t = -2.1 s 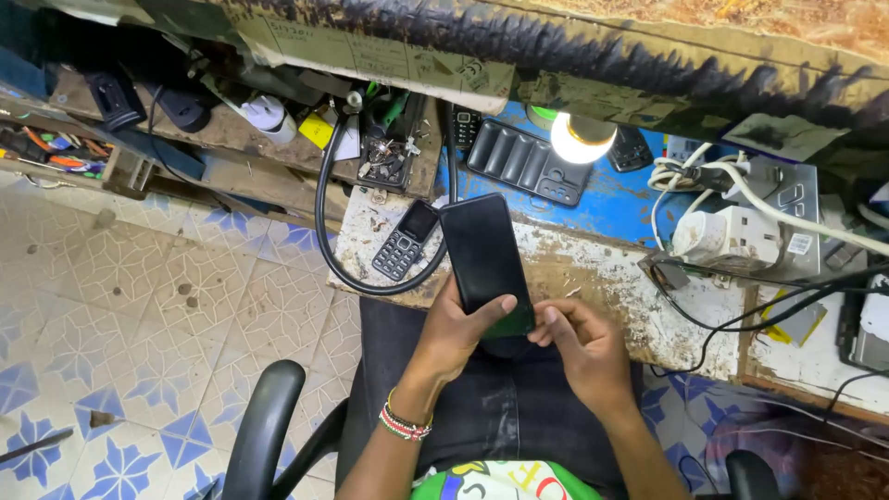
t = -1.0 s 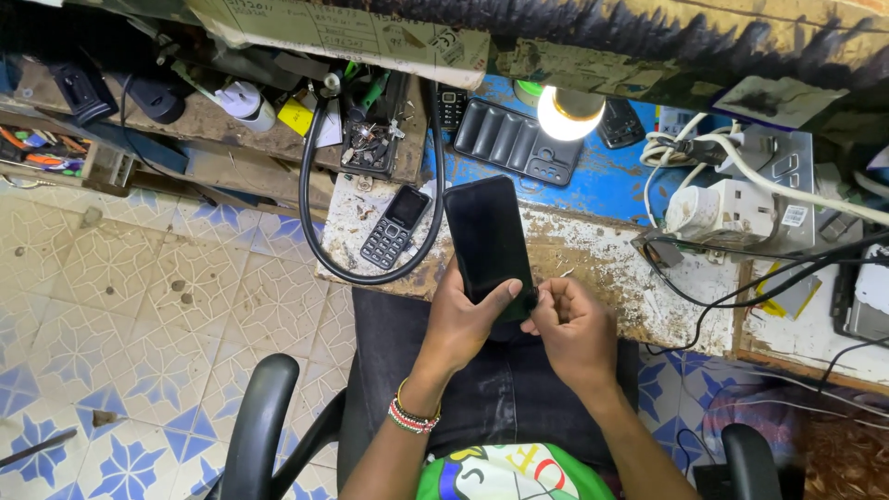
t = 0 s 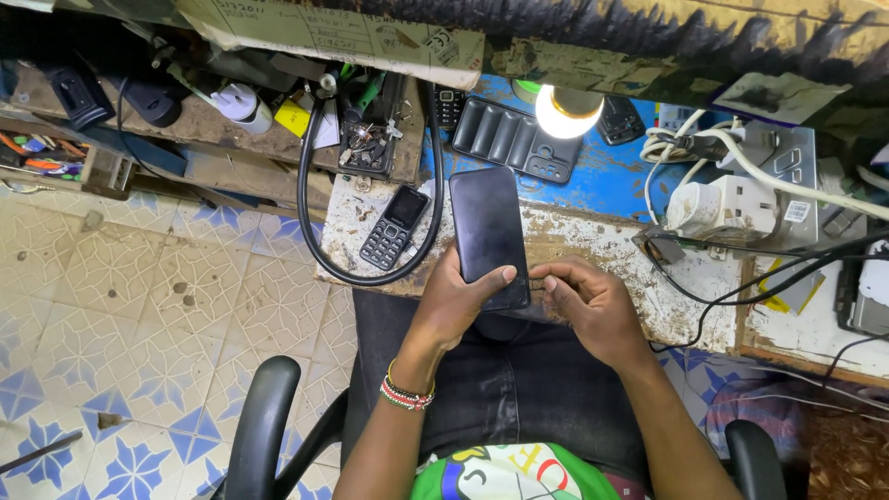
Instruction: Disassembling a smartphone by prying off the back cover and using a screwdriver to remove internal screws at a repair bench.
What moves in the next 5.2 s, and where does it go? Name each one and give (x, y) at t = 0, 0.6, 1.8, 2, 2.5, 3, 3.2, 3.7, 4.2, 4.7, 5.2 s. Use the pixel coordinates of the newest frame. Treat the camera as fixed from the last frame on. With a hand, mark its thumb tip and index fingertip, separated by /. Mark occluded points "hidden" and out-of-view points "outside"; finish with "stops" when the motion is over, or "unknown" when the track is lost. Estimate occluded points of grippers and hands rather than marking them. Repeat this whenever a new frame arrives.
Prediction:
black smartphone: (489, 239) (469, 232) (456, 251) (454, 254) (456, 255) (458, 257) (460, 260) (492, 242) (474, 259) stops
small SIM card tray: (536, 285) (550, 257) (548, 233) (540, 226) stops
left hand: (514, 265)/(495, 233) (503, 258)/(478, 229) (489, 277)/(464, 241) (490, 280)/(465, 242) (488, 281)/(464, 245) (489, 286)/(467, 250) (491, 288)/(469, 250) (462, 235)/(445, 215) (509, 273)/(477, 230) (517, 276)/(477, 230) (516, 280)/(470, 216)
right hand: (551, 277)/(535, 268) (564, 254)/(548, 243) (546, 221)/(546, 216) (541, 213)/(540, 212) (554, 205)/(536, 201) (537, 213)/(534, 215) (536, 202)/(531, 201) (527, 286)/(534, 264) (534, 332)/(523, 304) (542, 325)/(527, 306) (535, 321)/(522, 296)

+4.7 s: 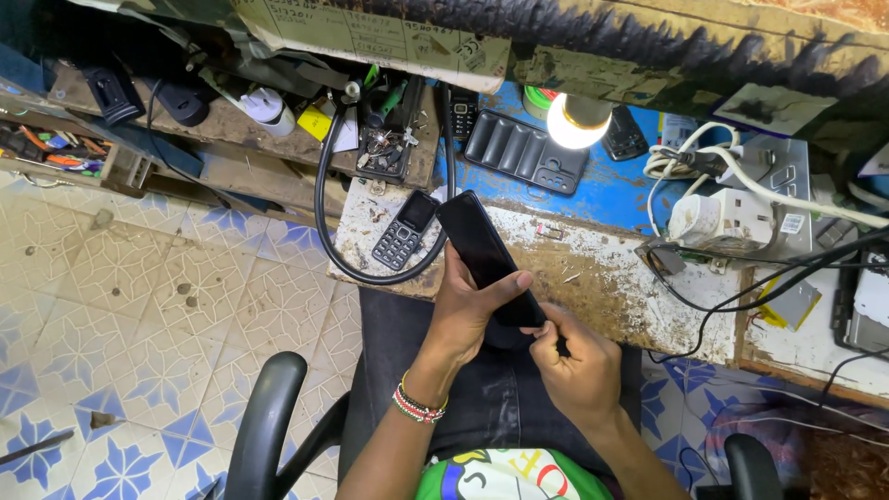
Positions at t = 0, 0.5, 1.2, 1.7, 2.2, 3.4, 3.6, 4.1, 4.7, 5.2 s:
black smartphone: (490, 260) (487, 257) (494, 252) (520, 265) (512, 257) (529, 272) (531, 274) (536, 274) (524, 284) (504, 247)
left hand: (527, 274)/(490, 231) (526, 278)/(484, 218) (536, 302)/(489, 230) (557, 322)/(511, 240) (552, 316)/(516, 242) (546, 322)/(513, 231) (541, 320)/(515, 234) (531, 315)/(518, 231) (485, 299)/(547, 247) (523, 257)/(502, 244)
right hand: (550, 325)/(535, 307) (543, 322)/(530, 298) (542, 290)/(529, 280) (568, 251)/(545, 237) (568, 266)/(545, 242) (589, 260)/(570, 244) (588, 264)/(569, 252) (594, 271)/(572, 255) (590, 278)/(570, 261) (548, 316)/(547, 290)

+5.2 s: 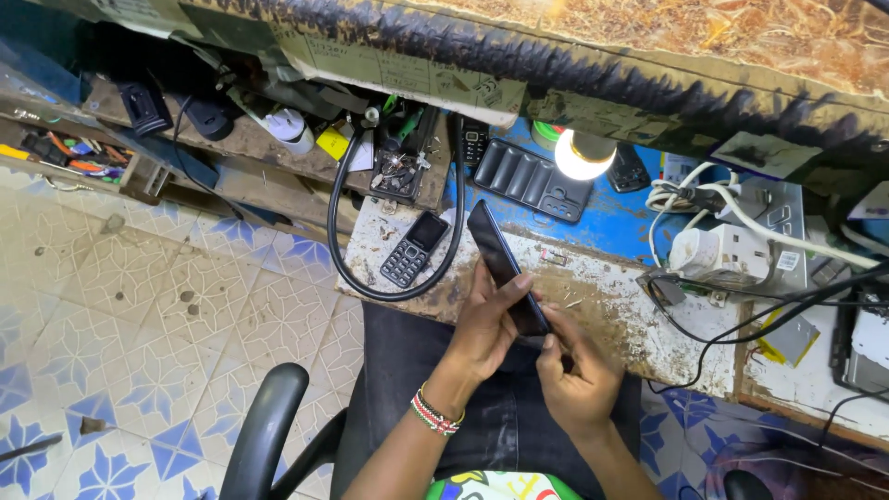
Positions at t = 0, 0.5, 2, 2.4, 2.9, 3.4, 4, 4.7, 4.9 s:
black smartphone: (508, 268) (500, 271) (525, 279) (521, 274) (512, 276) (507, 274) (517, 273) (524, 263) (525, 263)
left hand: (527, 279)/(507, 265) (537, 290)/(496, 231) (493, 293)/(542, 237) (541, 293)/(514, 258) (542, 308)/(519, 269) (547, 311)/(507, 258) (551, 323)/(504, 250) (558, 315)/(497, 242) (555, 316)/(497, 245)
right hand: (550, 338)/(549, 311) (544, 329)/(539, 308) (570, 294)/(558, 250) (534, 332)/(551, 285) (559, 336)/(551, 303) (557, 341)/(555, 312) (562, 297)/(546, 273) (560, 250)/(541, 243) (560, 251)/(540, 242)

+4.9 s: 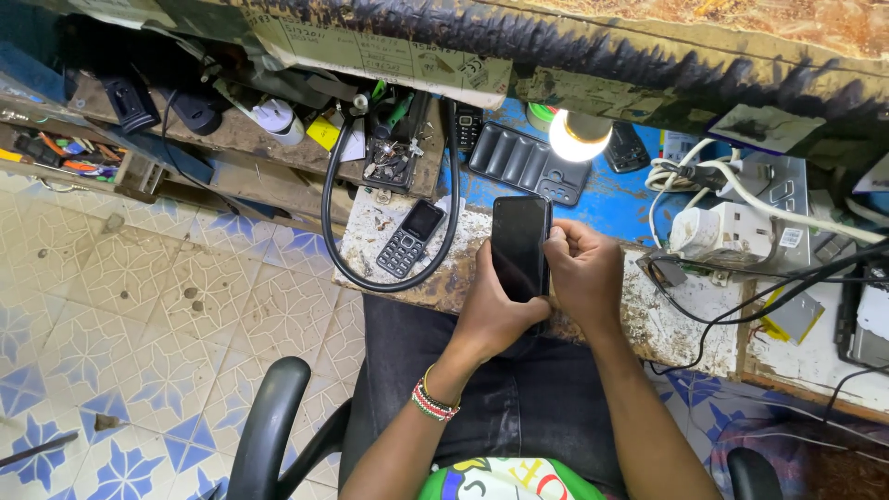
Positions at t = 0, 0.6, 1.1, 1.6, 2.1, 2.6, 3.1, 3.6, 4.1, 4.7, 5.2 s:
black smartphone: (521, 250) (510, 248) (493, 254) (496, 259) (508, 258) (510, 251) (522, 238) (518, 240) (504, 250) (499, 241) (485, 236)
phone back cover with yellow sticker: hidden hidden hidden hidden hidden hidden (527, 238) (524, 241) (523, 248) (538, 242) (546, 243)
left hand: (552, 303)/(493, 233) (513, 276)/(500, 236) (488, 277)/(519, 252) (477, 250)/(525, 261) (499, 251)/(526, 257) (500, 252)/(517, 261) (523, 227)/(531, 239) (519, 224)/(525, 233) (499, 237)/(501, 235) (485, 214)/(512, 222) (466, 222)/(509, 229)
right hand: (557, 236)/(536, 228) (502, 305)/(517, 250) (485, 320)/(507, 256) (496, 316)/(510, 262) (498, 321)/(524, 235) (504, 293)/(525, 237) (523, 269)/(525, 225) (519, 268)/(520, 223) (527, 271)/(526, 229) (555, 260)/(542, 241) (562, 263)/(548, 248)

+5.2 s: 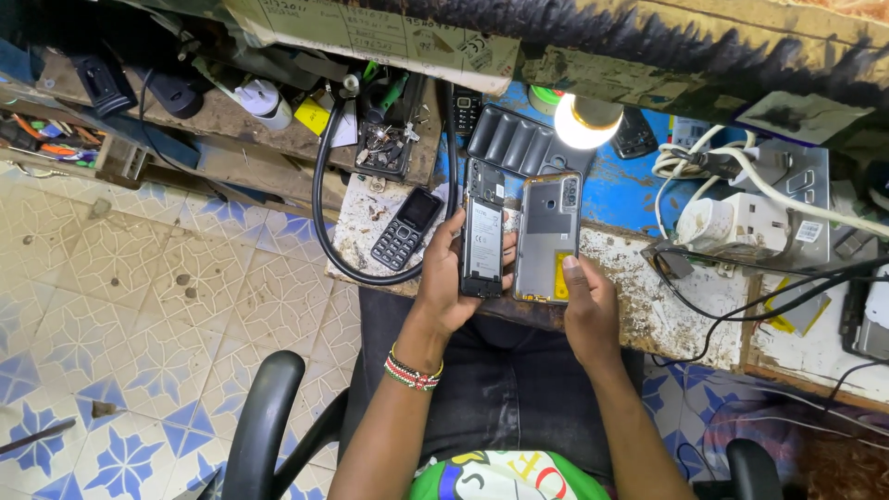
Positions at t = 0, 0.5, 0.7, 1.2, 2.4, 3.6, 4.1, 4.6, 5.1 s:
black smartphone: (483, 228) (481, 231) (467, 232) (482, 238) (465, 237) (444, 254) (472, 271) (457, 247) (461, 248)
phone back cover with yellow sticker: (549, 237) (540, 236) (545, 241) (530, 259) stops
green-handled screwdriver: hidden hidden hidden hidden hidden (502, 204) (574, 272) (553, 349) (549, 346)
left hand: (464, 213)/(509, 219) (457, 215)/(503, 218) (440, 220)/(489, 215) (454, 224)/(508, 218) (419, 232)/(502, 208) (408, 255)/(474, 217) (429, 264)/(512, 237) (420, 247)/(488, 216) (425, 248)/(491, 217)
right hand: (565, 257)/(550, 239) (560, 257)/(535, 257) (565, 262)/(541, 260) (555, 273)/(557, 252) (511, 323)/(512, 295) (526, 202)/(514, 196) (621, 271)/(593, 274) (566, 366)/(577, 346) (565, 366)/(573, 350)

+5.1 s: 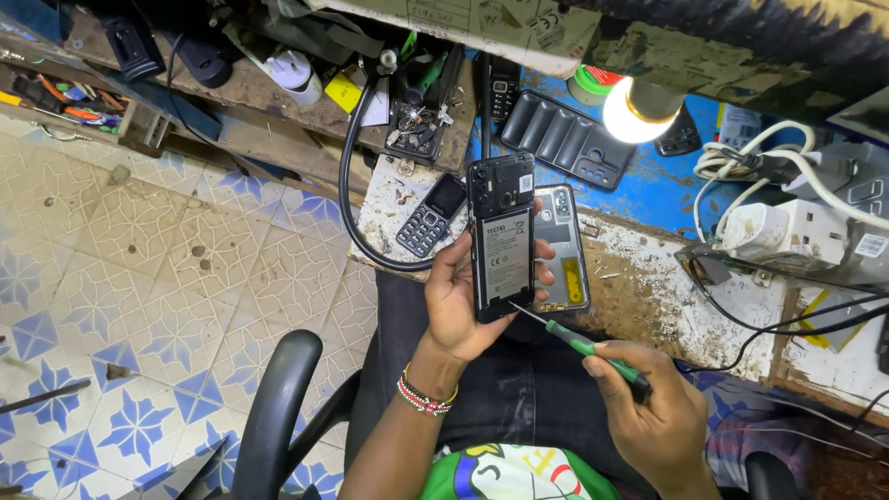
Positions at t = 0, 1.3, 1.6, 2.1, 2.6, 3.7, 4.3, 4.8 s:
black smartphone: (501, 237) (524, 221) (522, 227) (535, 244) (537, 248) (526, 239) (515, 234) (516, 234)
green-handled screwdriver: (581, 344) (602, 306) (596, 314) (632, 304) (606, 340) (590, 330) (594, 329) (610, 329)
left hand: (466, 235)/(535, 207) (489, 212)/(557, 199) (487, 214)/(570, 225) (500, 223)/(581, 250) (502, 228)/(578, 250) (493, 224)/(570, 237) (481, 223)/(559, 232) (478, 221)/(559, 228)
right hand: (598, 366)/(607, 350) (621, 329)/(619, 304) (619, 337)/(617, 311) (651, 322)/(654, 308) (629, 359)/(626, 343) (615, 363)/(610, 350) (617, 347)/(619, 325) (631, 345)/(628, 329)

